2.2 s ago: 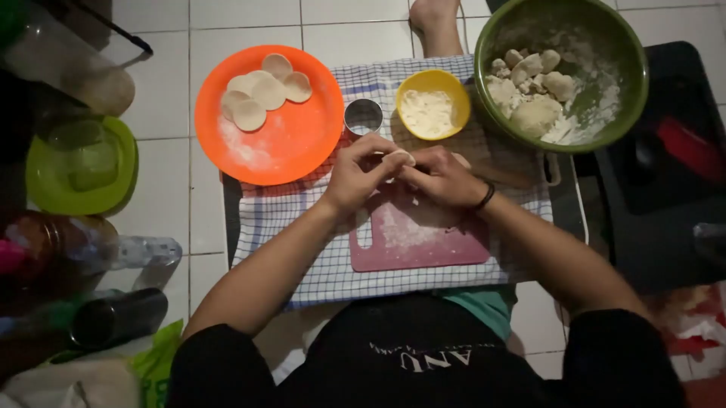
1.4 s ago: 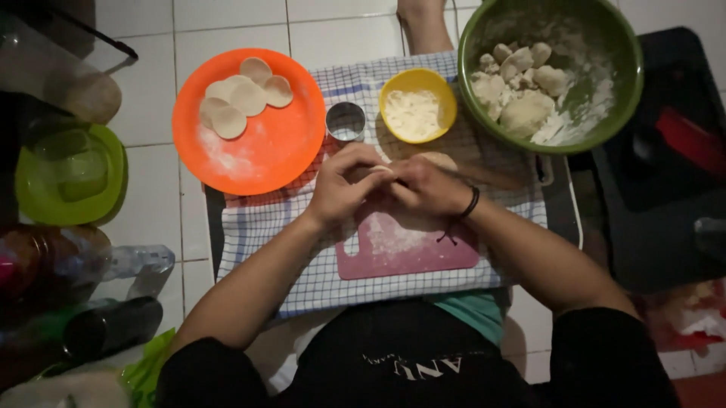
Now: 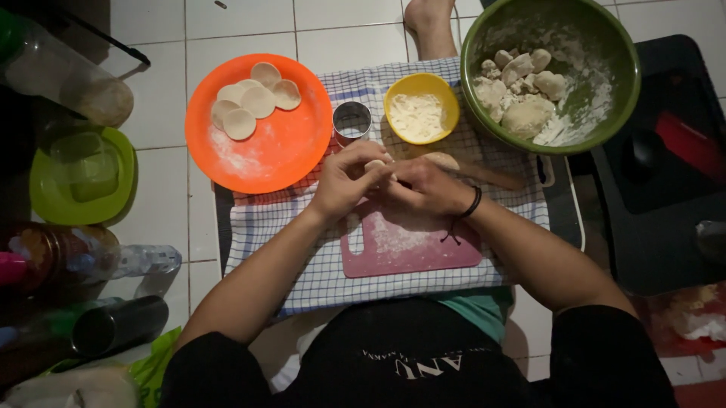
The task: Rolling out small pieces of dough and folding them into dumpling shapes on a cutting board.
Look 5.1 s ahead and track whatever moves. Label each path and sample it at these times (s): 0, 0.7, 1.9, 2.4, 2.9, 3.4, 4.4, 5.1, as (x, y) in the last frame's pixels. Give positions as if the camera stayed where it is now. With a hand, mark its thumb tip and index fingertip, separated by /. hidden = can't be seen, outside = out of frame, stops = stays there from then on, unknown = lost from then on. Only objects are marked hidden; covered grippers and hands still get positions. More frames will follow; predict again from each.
small flattened dough disc: (377, 167) (390, 172) (385, 174) (382, 178) (383, 172) (382, 171) (391, 173) (384, 168)
left hand: (393, 171)/(393, 162) (385, 161)/(388, 169) (397, 180)/(390, 175) (399, 187)/(390, 176) (397, 179)/(390, 170) (398, 178)/(391, 166) (386, 166)/(383, 171) (388, 166)/(386, 168)

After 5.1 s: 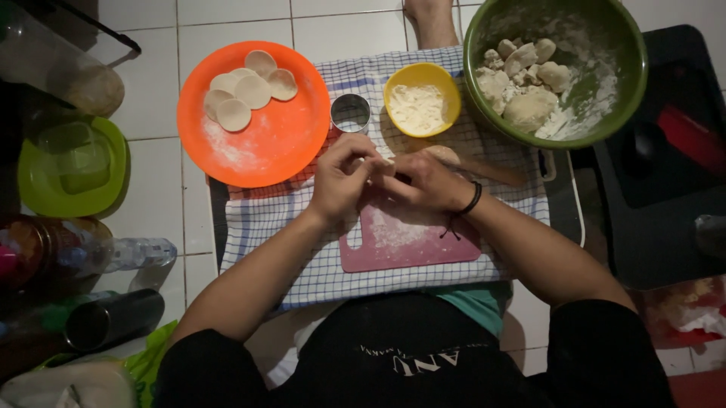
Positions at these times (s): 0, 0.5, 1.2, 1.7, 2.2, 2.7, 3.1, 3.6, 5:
left hand: (387, 161)/(384, 163) (393, 167)/(383, 168) (388, 166)/(381, 169) (384, 166)/(382, 166) (396, 169)/(390, 164) (404, 167)/(398, 156) (406, 169)/(398, 156) (395, 161)/(388, 154) (395, 161)/(393, 165)
right hand: (377, 184)/(394, 189) (378, 185)/(394, 189) (378, 184)/(397, 190) (376, 189)/(396, 194) (381, 187)/(395, 189) (385, 187)/(398, 187) (382, 187)/(397, 187) (382, 173)/(399, 181) (393, 165)/(399, 180)

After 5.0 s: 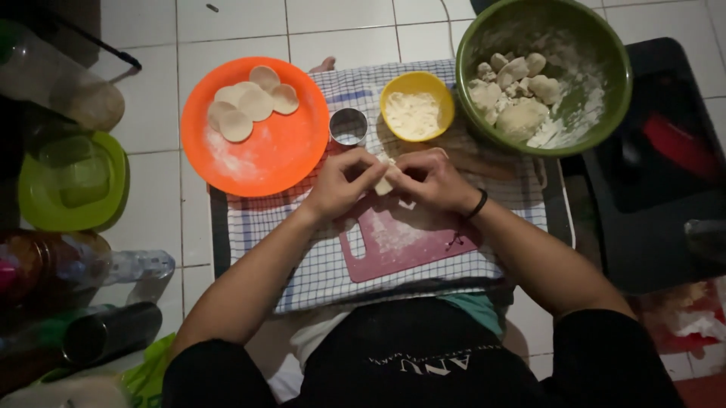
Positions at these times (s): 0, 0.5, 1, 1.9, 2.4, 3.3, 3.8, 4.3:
left hand: (389, 169)/(388, 173) (391, 168)/(390, 170) (386, 164)/(389, 169) (385, 167)/(382, 176) (390, 168)/(386, 177) (387, 170)/(384, 178) (397, 184)/(388, 181) (394, 178)/(393, 169)
right hand: (387, 174)/(394, 189) (384, 185)/(401, 193) (389, 178)/(401, 194) (385, 188)/(400, 195) (388, 185)/(400, 198) (384, 197)/(399, 204) (391, 192)/(408, 200) (390, 191)/(401, 198)

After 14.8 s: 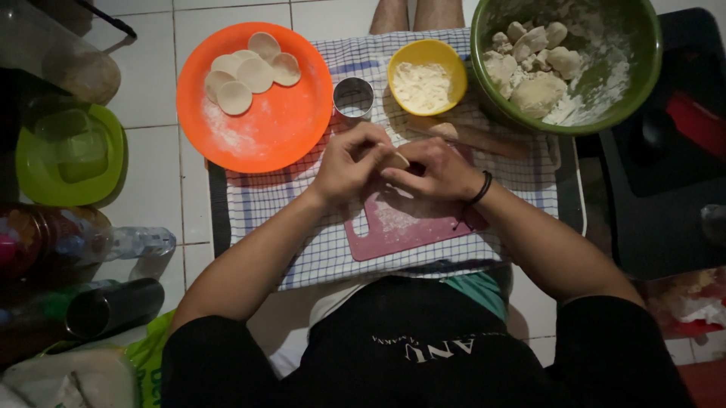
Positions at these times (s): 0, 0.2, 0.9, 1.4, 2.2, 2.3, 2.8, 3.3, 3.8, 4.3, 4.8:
left hand: (392, 152)/(393, 153) (395, 150)/(396, 147) (396, 152)/(397, 153) (390, 143)/(393, 145) (402, 171)/(398, 138) (402, 166)/(398, 134) (401, 180)/(397, 157) (393, 164)/(385, 173) (396, 153)/(390, 161) (397, 155)/(394, 150) (394, 148)/(390, 141)
right hand: (388, 173)/(405, 179) (389, 162)/(407, 179) (394, 162)/(408, 180) (396, 153)/(404, 175) (403, 148)/(414, 171) (401, 147)/(414, 171) (399, 150)/(420, 174) (392, 172)/(412, 178) (390, 171)/(409, 181) (393, 171)/(408, 176) (393, 162)/(410, 174)

